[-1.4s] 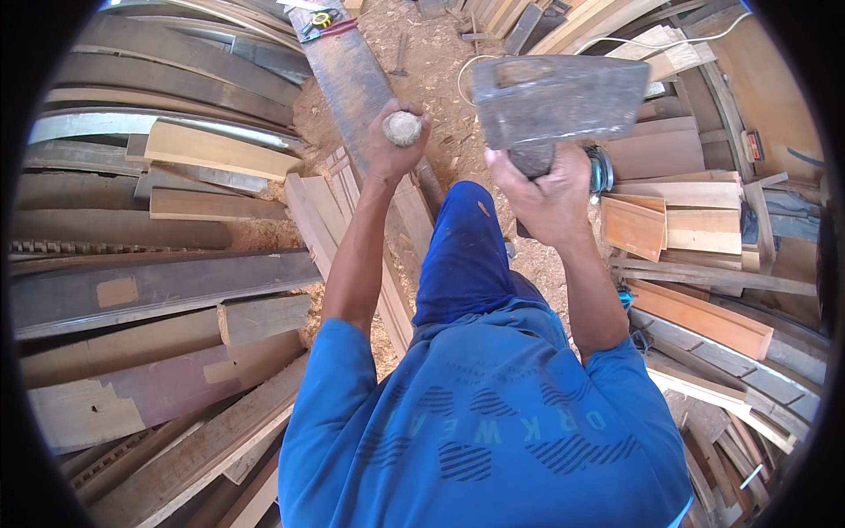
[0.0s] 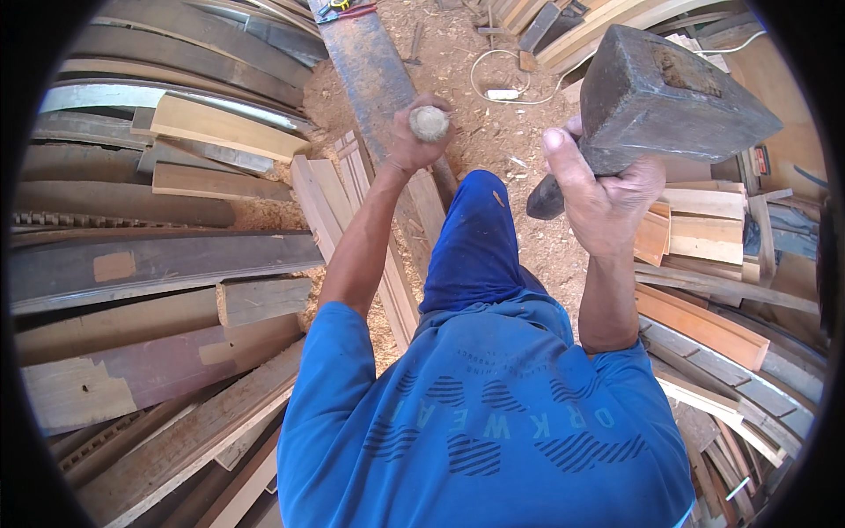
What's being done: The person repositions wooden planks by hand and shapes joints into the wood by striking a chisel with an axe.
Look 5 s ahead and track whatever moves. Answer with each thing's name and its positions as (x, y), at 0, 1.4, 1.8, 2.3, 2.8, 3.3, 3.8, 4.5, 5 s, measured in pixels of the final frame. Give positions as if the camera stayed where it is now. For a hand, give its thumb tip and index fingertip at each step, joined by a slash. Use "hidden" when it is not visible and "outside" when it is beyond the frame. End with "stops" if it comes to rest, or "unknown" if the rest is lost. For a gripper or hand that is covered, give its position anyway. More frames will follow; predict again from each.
axe with dark handle: (654, 112) (464, 83) (538, 57) (457, 122) (492, 165) (547, 188) (601, 209) (628, 244) (613, 221)
chisel with worn round handle: (428, 125) (402, 119) (402, 139) (405, 161) (462, 115) (436, 132) (551, 229) (597, 269) (589, 255)
left hand: (453, 124)/(448, 112) (435, 110)/(423, 94) (430, 132)/(427, 123) (431, 157)/(427, 138) (483, 120)/(473, 106) (475, 113)/(463, 96) (482, 200)/(449, 160) (403, 215)/(370, 215) (425, 241)/(391, 243)
right hand: (555, 132)/(566, 128) (466, 141)/(475, 120) (486, 108)/(491, 85) (444, 151)/(453, 123) (461, 201)/(462, 179) (499, 204)/(500, 182) (554, 210)/(546, 159) (597, 261)/(585, 214) (587, 242)/(569, 205)

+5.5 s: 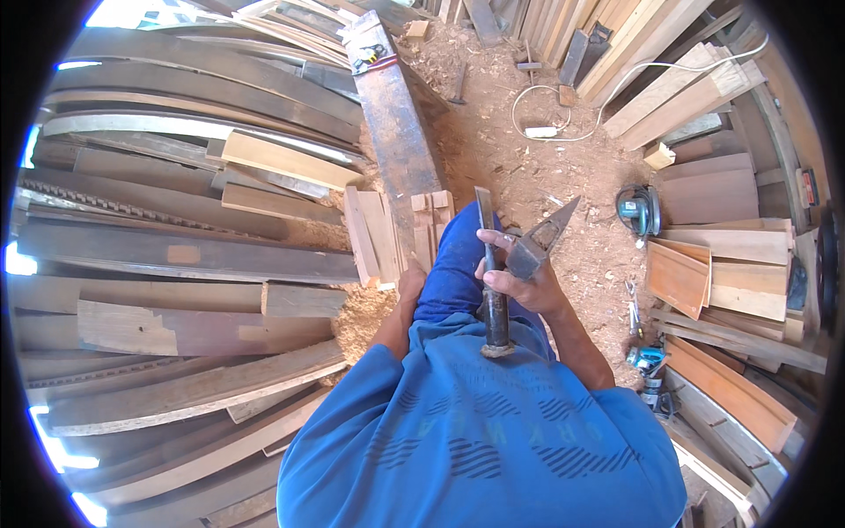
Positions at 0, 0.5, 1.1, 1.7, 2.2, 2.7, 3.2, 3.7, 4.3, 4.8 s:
axe with dark handle: (532, 251) (493, 266) (460, 273) (475, 271) (491, 277) (497, 263) (462, 204) (452, 195) (448, 173) (412, 164)
chisel with worn round handle: (492, 284) (449, 274) (422, 281) (435, 283) (445, 286) (450, 282) (388, 261) (403, 181) (413, 194) (400, 193)
wooden plank with notched end: (430, 231) (422, 227) (407, 231) (407, 232) (413, 242) stops
left hand: (431, 265)/(414, 266) (438, 213)/(421, 209) (439, 213)/(438, 207) (439, 206)/(432, 184) (407, 177)/(404, 167) (395, 239)/(397, 224) (416, 235)/(408, 225) (421, 180)/(416, 177) (429, 196)/(426, 193) (418, 192)/(417, 189)
right hand: (489, 277)/(483, 234) (443, 271)/(452, 229) (416, 274)/(431, 235) (429, 273)/(445, 238) (440, 273)/(457, 238) (445, 266)/(461, 233) (436, 229)/(451, 207) (410, 219)/(423, 195) (393, 190)/(407, 172) (384, 212)/(396, 190)

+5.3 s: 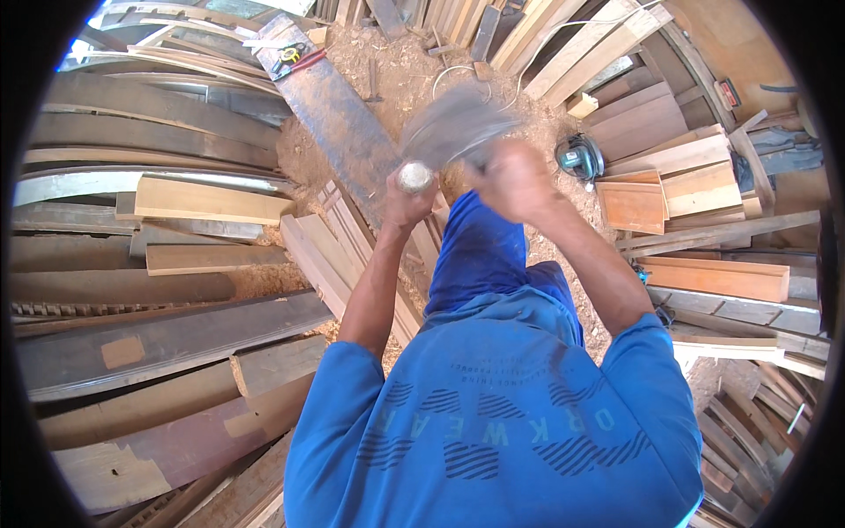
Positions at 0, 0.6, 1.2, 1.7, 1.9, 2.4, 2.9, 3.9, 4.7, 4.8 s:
axe with dark handle: (458, 129) (626, 101) (464, 124) (545, 270) (552, 296) (515, 268) (533, 275) (522, 281) (551, 303) (551, 306)
chisel with worn round handle: (413, 178) (408, 171) (417, 184) (477, 181) (406, 189) (360, 181) (375, 151) (348, 179) (374, 154) (385, 153)
left hand: (435, 174)/(433, 167) (428, 166)/(426, 160) (439, 178)/(434, 168) (483, 185)/(482, 172) (434, 194)/(448, 176) (398, 201)/(424, 182) (412, 207)/(438, 191) (409, 211)/(425, 186) (396, 156)/(394, 153) (402, 158)/(397, 154)
right hand: (470, 172)/(482, 158) (547, 137)/(561, 121) (482, 177)/(483, 151) (498, 278)/(505, 267) (501, 300)/(507, 286) (475, 284)/(486, 260) (486, 291)/(493, 268) (477, 300)/(483, 275) (484, 296)/(489, 282) (484, 297)/(489, 283)

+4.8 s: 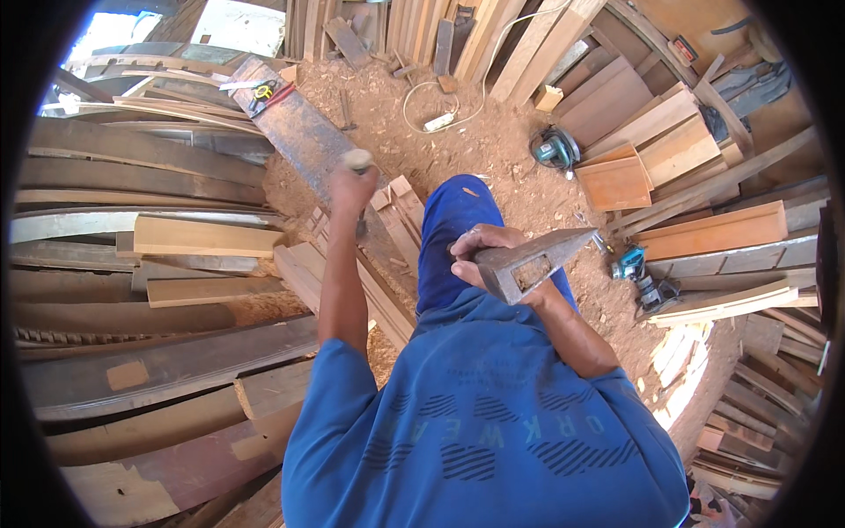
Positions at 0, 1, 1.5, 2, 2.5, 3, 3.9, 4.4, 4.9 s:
axe with dark handle: (526, 267) (602, 227) (626, 225) (433, 152) (529, 191) (602, 137) (492, 144) (469, 165) (558, 118)
chisel with worn round handle: (357, 165) (353, 166) (371, 182) (363, 167) (337, 254) (413, 165) (451, 169) (437, 186) (430, 157)
left hand: (372, 166)/(368, 165) (372, 163)/(370, 158) (392, 176)/(389, 171) (389, 165)/(388, 154) (378, 244)/(381, 224) (443, 155)/(430, 152) (471, 172)/(466, 168) (452, 187)/(446, 179) (457, 149)/(446, 149)
right hand: (456, 268)/(460, 255) (485, 212)/(500, 186) (474, 145)/(486, 133) (421, 209)/(424, 183) (473, 215)/(483, 202) (542, 155)/(555, 142) (499, 171)/(509, 170) (483, 194)/(492, 187) (527, 145)/(534, 151)

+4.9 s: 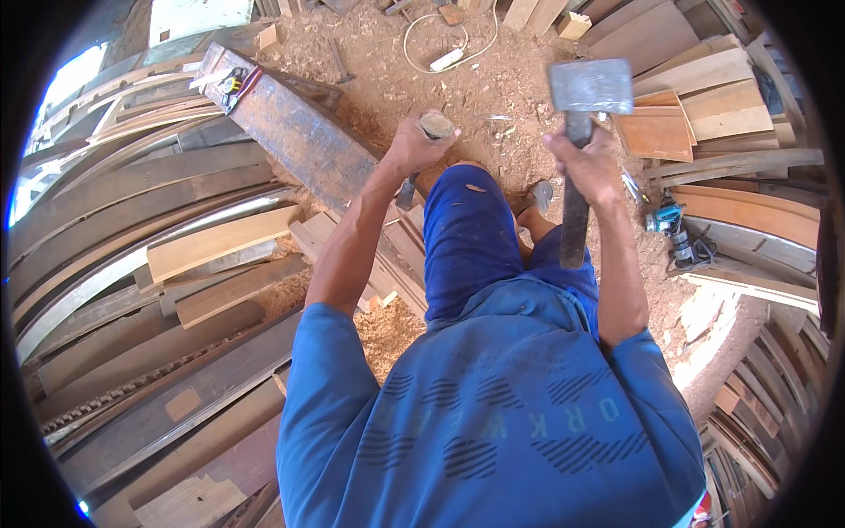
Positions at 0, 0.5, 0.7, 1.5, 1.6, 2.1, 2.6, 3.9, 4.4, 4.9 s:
axe with dark handle: (588, 99) (478, 131) (525, 116) (526, 97) (475, 130) (548, 88) (529, 94) (540, 193) (525, 229) (527, 239)
chisel with worn round handle: (425, 145) (443, 159) (427, 163) (445, 155) (450, 164) (429, 145) (453, 143) (338, 270) (370, 238) (362, 238)
left hand: (457, 132)/(444, 132) (469, 166)/(460, 152) (456, 168)/(447, 157) (464, 163)/(458, 147) (463, 173)/(458, 158) (458, 136)/(448, 134) (471, 151)/(464, 141) (373, 243)/(374, 216) (406, 218)/(406, 202) (407, 218)/(407, 201)
right hand: (544, 139)/(554, 142) (496, 165)/(511, 158) (503, 164)/(514, 152) (494, 148)/(504, 135) (493, 167)/(501, 150) (520, 136)/(531, 133) (509, 142)/(522, 134) (487, 228)/(495, 235) (466, 263)/(479, 260) (468, 270)/(482, 267)

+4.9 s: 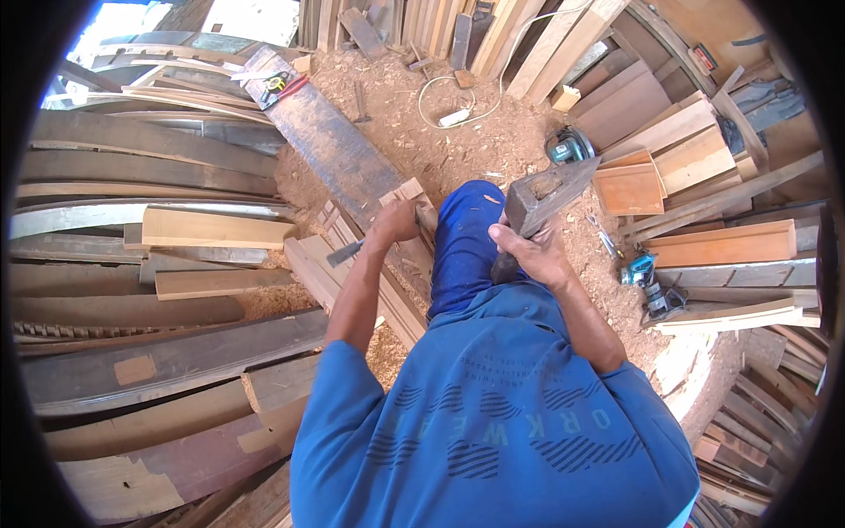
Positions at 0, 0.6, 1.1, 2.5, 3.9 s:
axe with dark handle: (541, 201) (542, 195) (547, 192) (466, 159) (591, 173)
chisel with worn round handle: (370, 240) (361, 159) (364, 172) (394, 176) (576, 191)
left hand: (416, 227)/(417, 213) (387, 152)/(380, 151) (387, 158)/(383, 164) (419, 173)/(417, 159) (474, 257)/(438, 229)
right hand: (492, 228)/(503, 229) (492, 225)/(501, 226) (496, 221)/(505, 223) (431, 211)/(433, 189) (581, 173)/(564, 170)

